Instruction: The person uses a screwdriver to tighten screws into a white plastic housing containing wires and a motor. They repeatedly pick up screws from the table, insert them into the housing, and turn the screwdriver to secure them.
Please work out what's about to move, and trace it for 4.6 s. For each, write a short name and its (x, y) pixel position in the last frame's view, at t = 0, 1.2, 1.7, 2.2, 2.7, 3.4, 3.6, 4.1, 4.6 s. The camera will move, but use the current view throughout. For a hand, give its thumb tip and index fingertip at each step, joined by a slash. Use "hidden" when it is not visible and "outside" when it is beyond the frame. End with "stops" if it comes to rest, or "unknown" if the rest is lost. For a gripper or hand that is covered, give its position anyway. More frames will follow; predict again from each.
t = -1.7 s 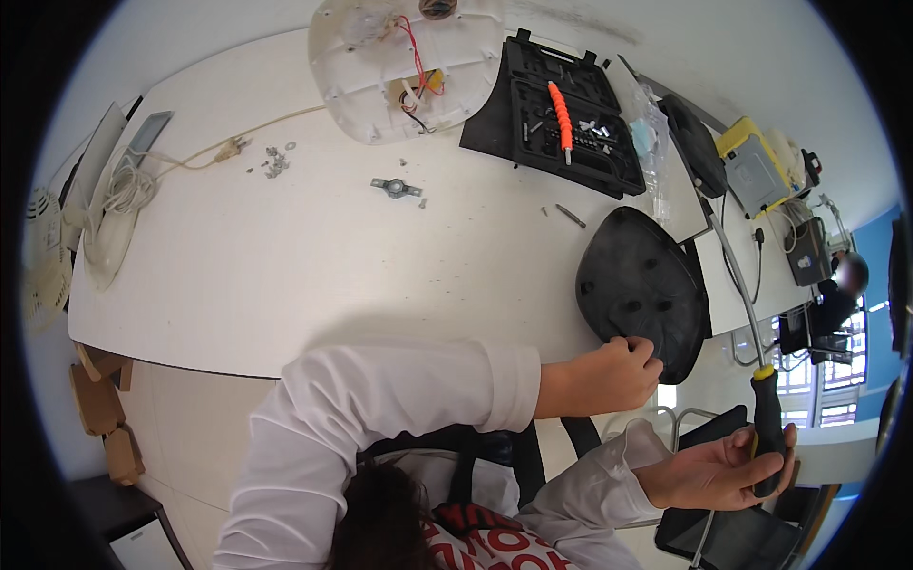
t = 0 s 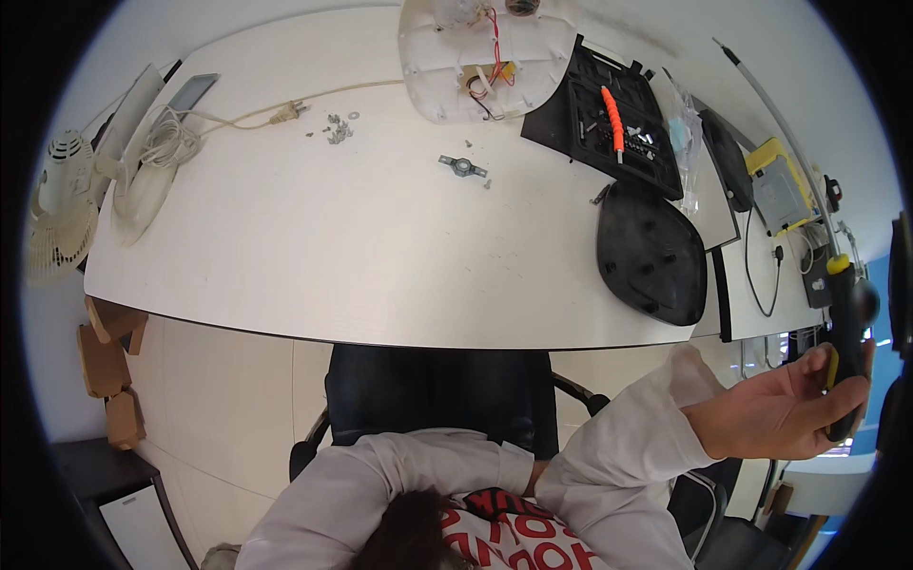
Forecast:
black and yellow screwdriver: (839, 264) (641, 169) (593, 121) (584, 131) (575, 121) (571, 124) (567, 129) (572, 125) (579, 129)
white plastic fan housing with wires and motor: (485, 50) (485, 50) (489, 30) stops
left hand: (580, 475)/(592, 468) (408, 117)/(396, 58) (471, 31)/outside (465, 23)/outside (465, 25)/outside (464, 22)/outside (464, 23)/outside (464, 18)/outside (460, 16)/outside
right hand: (857, 391)/(859, 351) (753, 275)/(761, 259) (646, 207)/(706, 222) (623, 207)/(692, 227) (603, 209)/(675, 217) (607, 203)/(664, 198) (608, 200)/(660, 197) (604, 201)/(648, 194) (624, 200)/(647, 192)

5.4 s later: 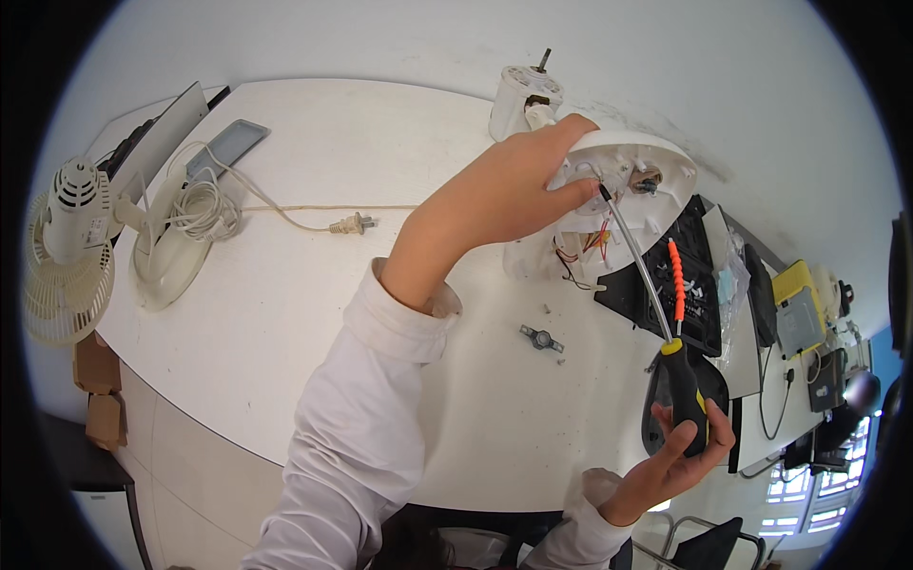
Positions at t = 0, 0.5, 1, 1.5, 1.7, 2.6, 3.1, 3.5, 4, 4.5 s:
black and yellow screwdriver: (668, 336) (662, 334) (636, 333) (627, 331) (625, 332) (629, 338) (669, 342) (677, 339) (682, 343) (668, 340)
right hand: (693, 423)/(710, 405) (687, 421)/(700, 401) (627, 411)/(663, 381) (613, 400)/(647, 369) (616, 401)/(648, 369) (623, 412)/(648, 390) (680, 439)/(705, 411) (706, 445)/(716, 403) (681, 457)/(722, 419) (667, 452)/(701, 415)

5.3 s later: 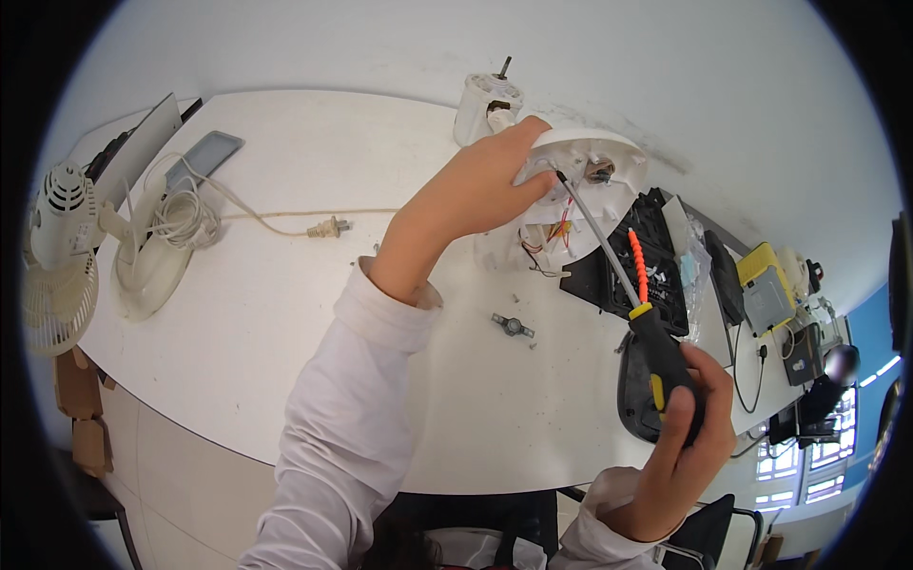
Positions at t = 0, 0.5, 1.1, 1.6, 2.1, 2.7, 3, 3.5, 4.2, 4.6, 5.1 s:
right hand: (636, 397)/(687, 355) (658, 389)/(685, 364) (681, 384)/(694, 356) (668, 399)/(681, 368) (653, 392)/(686, 360) (665, 402)/(703, 362) (670, 387)/(699, 346) (653, 389)/(681, 356) (635, 398)/(674, 358) (648, 392)/(683, 365) (681, 368)/(675, 345)

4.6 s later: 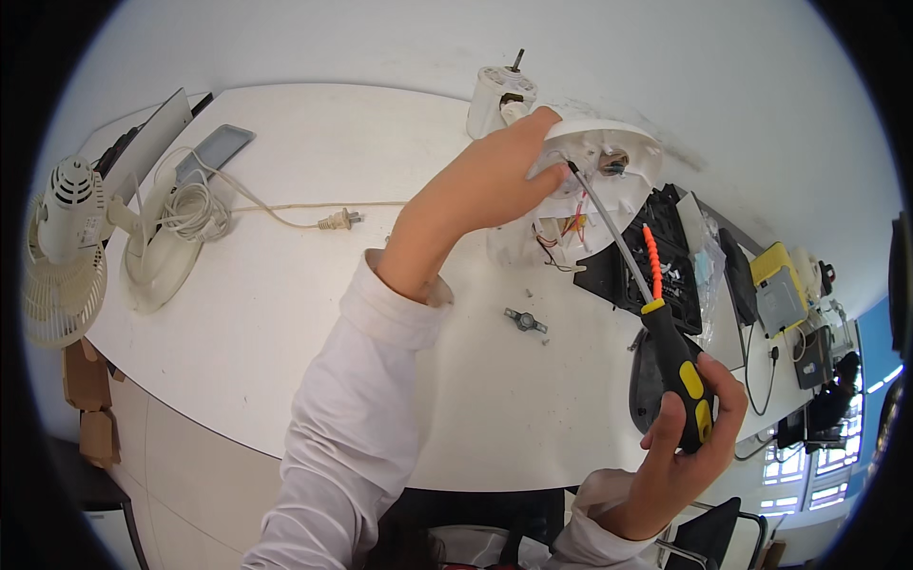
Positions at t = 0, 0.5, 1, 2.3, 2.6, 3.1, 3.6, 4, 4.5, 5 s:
black and yellow screwdriver: (651, 302) (640, 304) (641, 350) (617, 356) (614, 358) (611, 359) (603, 359) stops
wide-headed silver screw: hidden hidden hidden hidden hidden hidden hidden hidden (444, 317) (453, 337)
left hand: (561, 170)/(555, 133) (559, 174)/(554, 132) (565, 167)/(571, 157) (442, 149)/(441, 120) (350, 251)/(355, 237) (357, 255)/(359, 249) (357, 262)/(355, 256) (365, 303)/(366, 292) (417, 319)/(418, 311) (431, 326)/(433, 319)
right hand: (663, 392)/(699, 365) (697, 369)/(691, 344) (668, 400)/(656, 387) (651, 400)/(641, 389) (649, 401)/(640, 389) (647, 402)/(639, 389) stops

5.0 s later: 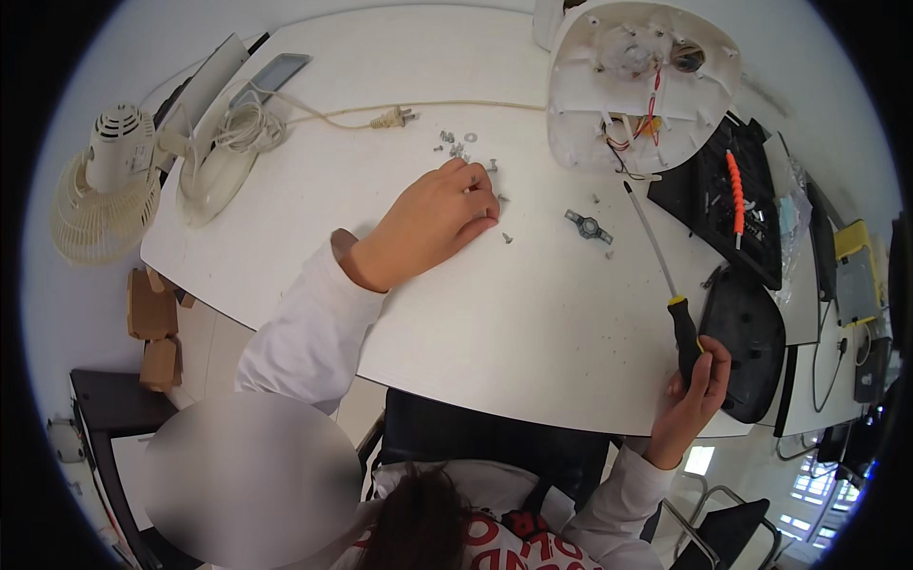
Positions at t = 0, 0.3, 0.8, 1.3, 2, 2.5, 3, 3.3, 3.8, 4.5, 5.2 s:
black and yellow screwdriver: (675, 294) (673, 294) (673, 295) (673, 294) (661, 301) (659, 299) (658, 299) (658, 298) (655, 301) (628, 313) (625, 314)
tiny silver screw: hidden hidden hidden hidden hidden hidden hidden (511, 193) (507, 181) (525, 209) (505, 192)
left hand: (486, 226)/(488, 218) (483, 226)/(490, 215) (490, 224)/(496, 216) (488, 223)/(497, 210) (486, 217)/(490, 211) (482, 208)/(497, 197) (490, 205)/(498, 190) (502, 201)/(506, 189) (501, 182)/(498, 178) (515, 207)/(517, 197) (499, 193)/(503, 188)
right hand: (707, 355)/(702, 342) (707, 354)/(702, 342) (707, 354)/(701, 342) (708, 354)/(702, 342) (703, 355)/(697, 344) (701, 354)/(696, 343) (700, 353)/(694, 343) (699, 353)/(694, 342) (696, 354)/(691, 343) (680, 368)/(679, 347) (679, 367)/(678, 347)

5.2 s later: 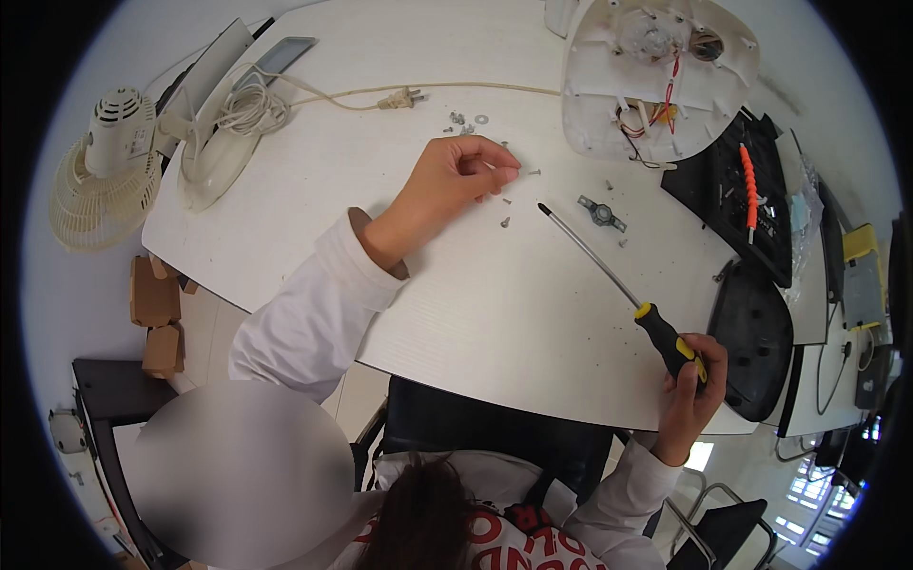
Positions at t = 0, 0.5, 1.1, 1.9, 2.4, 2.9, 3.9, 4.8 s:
tiny silver screw: (516, 175) (499, 180) (508, 187) (493, 193) (495, 195) (493, 195) (494, 201) (514, 178)
left hand: (510, 176)/(514, 172) (482, 163)/(486, 155) (494, 188)/(507, 181) (491, 181)/(501, 174) (479, 196)/(488, 191) (480, 194)/(488, 187) (477, 202)/(481, 193) (502, 183)/(505, 173)

